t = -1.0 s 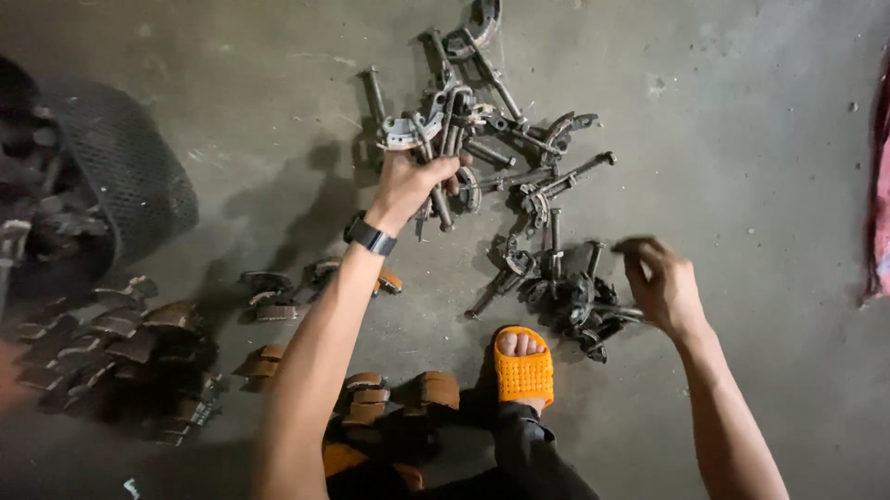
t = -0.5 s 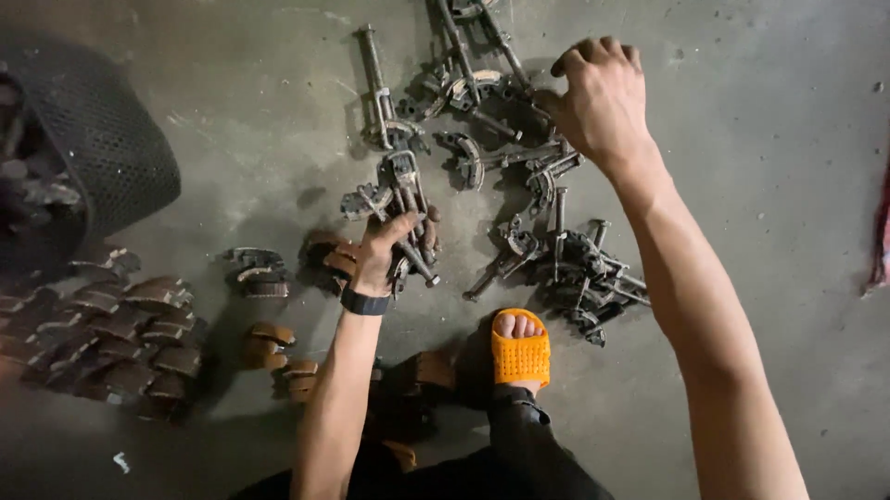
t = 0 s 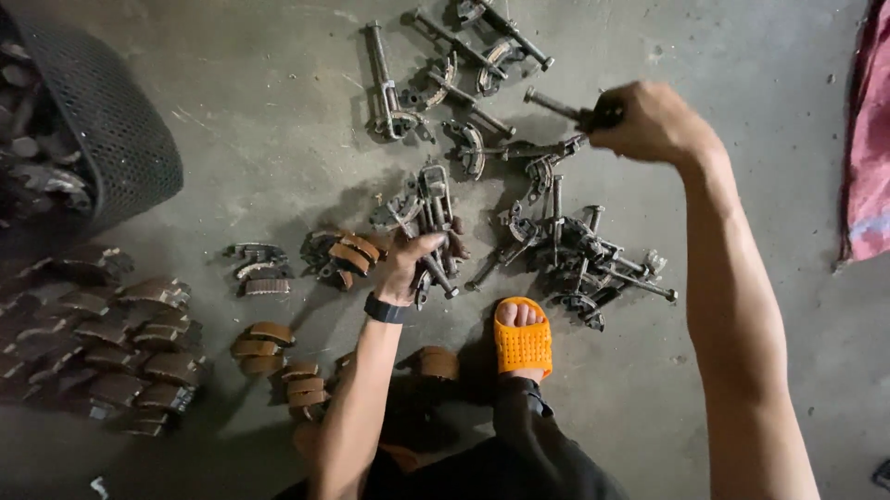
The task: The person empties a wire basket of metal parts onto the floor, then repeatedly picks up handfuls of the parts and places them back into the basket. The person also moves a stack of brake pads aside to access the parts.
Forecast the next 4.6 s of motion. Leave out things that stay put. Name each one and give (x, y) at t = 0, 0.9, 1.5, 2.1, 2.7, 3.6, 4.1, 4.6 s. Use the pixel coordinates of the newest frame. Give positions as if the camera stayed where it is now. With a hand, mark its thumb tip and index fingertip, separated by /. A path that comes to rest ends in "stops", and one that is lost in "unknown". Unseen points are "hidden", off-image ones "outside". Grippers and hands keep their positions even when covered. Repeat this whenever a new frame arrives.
bunch of metal brake shoes with bolts: (428, 222) (407, 242) (153, 315) outside hidden hidden hidden hidden
dark brake shoe with bolt: (584, 112) (494, 86) (419, 206) outside hidden hidden hidden hidden
metal brake shoe with long bolt: (388, 94) (388, 94) (388, 94) (388, 94) (388, 94) (434, 90) (477, 68) outside
metal brake shoe with long bolt: (470, 51) (470, 51) (470, 51) (470, 51) (470, 51) (470, 51) (474, 38) outside
metal brake shoe with long bolt: (506, 28) (506, 28) (506, 28) (506, 28) (506, 28) outside (631, 269) hidden
left hand: (442, 235)/(463, 219) (417, 256)/(429, 233) (186, 332)/(194, 292) outside (48, 215)/(34, 201) (403, 86)/(407, 70) (436, 64)/(448, 58) outside
right hand: (584, 135)/(600, 133) (506, 122)/(521, 106) (412, 194)/(433, 214) outside (412, 363)/(396, 347) (527, 20)/(532, 14) (632, 298)/(636, 275) (520, 273)/(506, 260)

